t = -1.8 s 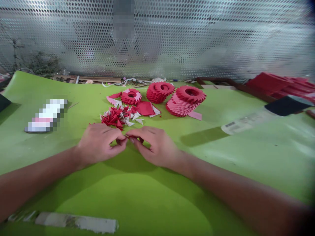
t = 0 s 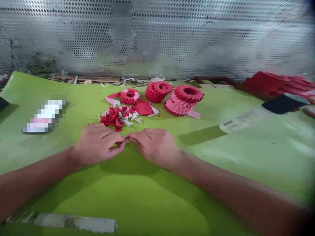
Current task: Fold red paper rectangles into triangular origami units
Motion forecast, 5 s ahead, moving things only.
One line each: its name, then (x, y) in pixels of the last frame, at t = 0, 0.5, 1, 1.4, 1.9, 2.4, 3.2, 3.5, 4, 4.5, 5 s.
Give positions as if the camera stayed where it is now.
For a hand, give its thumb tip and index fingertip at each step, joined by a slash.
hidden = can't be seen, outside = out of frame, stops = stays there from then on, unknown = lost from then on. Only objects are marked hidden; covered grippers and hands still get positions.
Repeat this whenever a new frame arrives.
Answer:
small folded red paper unit: (127, 138) (127, 136) (127, 138) (129, 143) (130, 139) (127, 132) (127, 134) (128, 136) (128, 133) (127, 135) (114, 130)
left hand: (125, 138)/(117, 143) (124, 134)/(124, 140) (125, 135)/(125, 139) (128, 143)/(127, 145) (128, 137)/(126, 142) (127, 134)/(124, 137) (123, 134)/(124, 140) (126, 139)/(124, 145) (126, 135)/(125, 142) (124, 135)/(119, 143) (112, 116)/(103, 126)
right hand: (131, 138)/(130, 137) (132, 135)/(130, 135) (131, 136)/(128, 137) (127, 139)/(131, 144) (127, 134)/(130, 133) (130, 135)/(124, 135) (129, 135)/(127, 138) (131, 134)/(131, 141) (131, 135)/(130, 140) (129, 136)/(135, 146) (146, 114)/(143, 103)

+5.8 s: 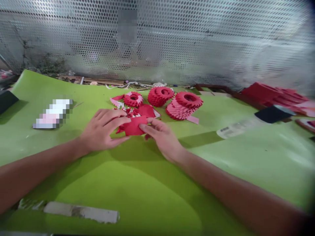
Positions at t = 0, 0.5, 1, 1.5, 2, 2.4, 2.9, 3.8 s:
red paper rectangle: (135, 126) (137, 128) (136, 136) (135, 135) (132, 131) stops
left hand: (129, 136)/(129, 121) (127, 132)/(128, 130) (129, 135)/(129, 136) (127, 132)/(129, 134) (131, 131)/(131, 127) (131, 132)/(132, 128) (130, 132)/(131, 129) (130, 131)/(129, 130)
right hand: (139, 125)/(139, 126) (135, 130)/(136, 130) (135, 134)/(136, 142) (130, 141)/(129, 135) (133, 133)/(132, 133) (133, 134)/(131, 126) (132, 135)/(131, 128) (135, 132)/(131, 130)

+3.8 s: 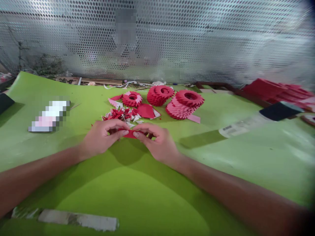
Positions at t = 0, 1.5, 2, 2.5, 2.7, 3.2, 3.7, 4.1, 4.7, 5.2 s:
red paper rectangle: (130, 134) (133, 133) (135, 133) (127, 120) (133, 130) (133, 145) (124, 149) (129, 148) (131, 148) (130, 142)
left hand: (128, 132)/(128, 131) (128, 135)/(128, 124) (130, 135)/(126, 145) (123, 123)/(118, 133) (129, 135)/(125, 142) (127, 136)/(125, 141) (130, 140)/(128, 145) (128, 142)/(127, 146) (127, 146)/(126, 148) (128, 140)/(128, 142)
right hand: (134, 133)/(130, 131) (130, 136)/(132, 143) (131, 136)/(133, 142) (136, 127)/(135, 129) (132, 135)/(130, 133) (132, 145)/(127, 145) (128, 152)/(124, 153) (132, 147)/(135, 154) (133, 148)/(136, 153) (134, 142)/(132, 144)

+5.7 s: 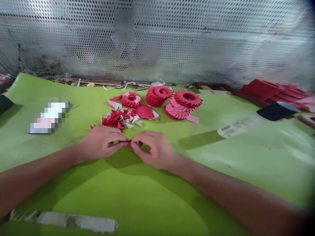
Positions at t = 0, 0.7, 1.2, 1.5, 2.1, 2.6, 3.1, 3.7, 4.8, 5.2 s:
red paper rectangle: (129, 144) (129, 143) (129, 143) (129, 144) (128, 138) (129, 140) (129, 137) (129, 134) (128, 142) (129, 141)
left hand: (125, 141)/(126, 145) (126, 142)/(127, 145) (125, 142)/(127, 147) (125, 142)/(127, 146) (127, 138)/(127, 141) (127, 139)/(129, 142) (126, 136)/(127, 138) (124, 133)/(125, 136) (123, 131)/(125, 134) (127, 138)/(128, 143)
right hand: (133, 144)/(132, 146) (132, 144)/(131, 147) (131, 145)/(132, 147) (133, 144)/(132, 148) (130, 137)/(131, 142) (131, 140)/(129, 142) (134, 134)/(127, 135) (133, 133)/(128, 136) (133, 141)/(133, 147) (133, 141)/(133, 145)

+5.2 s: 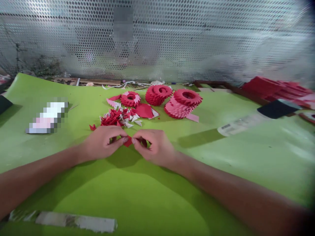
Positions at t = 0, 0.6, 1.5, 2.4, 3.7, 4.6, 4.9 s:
red paper rectangle: (128, 141) (123, 129) (128, 134) (129, 143) (129, 139) stops
left hand: (127, 138)/(127, 143) (122, 128)/(122, 134) (126, 135)/(126, 137) (129, 149)/(119, 147) (123, 147)/(129, 145) (127, 151)/(130, 144) (127, 153)/(131, 144)
right hand: (133, 141)/(132, 145) (134, 139)/(131, 141) (132, 136)/(133, 133) (127, 155)/(125, 134) (133, 134)/(135, 136) stops

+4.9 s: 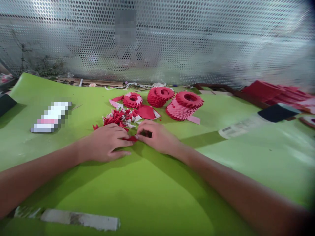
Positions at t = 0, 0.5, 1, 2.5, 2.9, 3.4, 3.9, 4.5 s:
red paper rectangle: (132, 139) (133, 138) (131, 137) (130, 141) (128, 144) (132, 146) (132, 148) (129, 140)
left hand: (130, 153)/(133, 145) (124, 146)/(132, 146) (127, 142)/(127, 141) (132, 139)/(129, 148) (131, 138)/(126, 148) (132, 139)/(125, 150) (131, 141)/(121, 151) (126, 133)/(120, 146)
right hand: (135, 135)/(138, 136) (140, 133)/(131, 130) (137, 139)/(137, 138) (140, 140)/(132, 141) (139, 145)/(131, 144) (134, 138)/(138, 149) (131, 143)/(136, 148) (136, 139)/(138, 145)

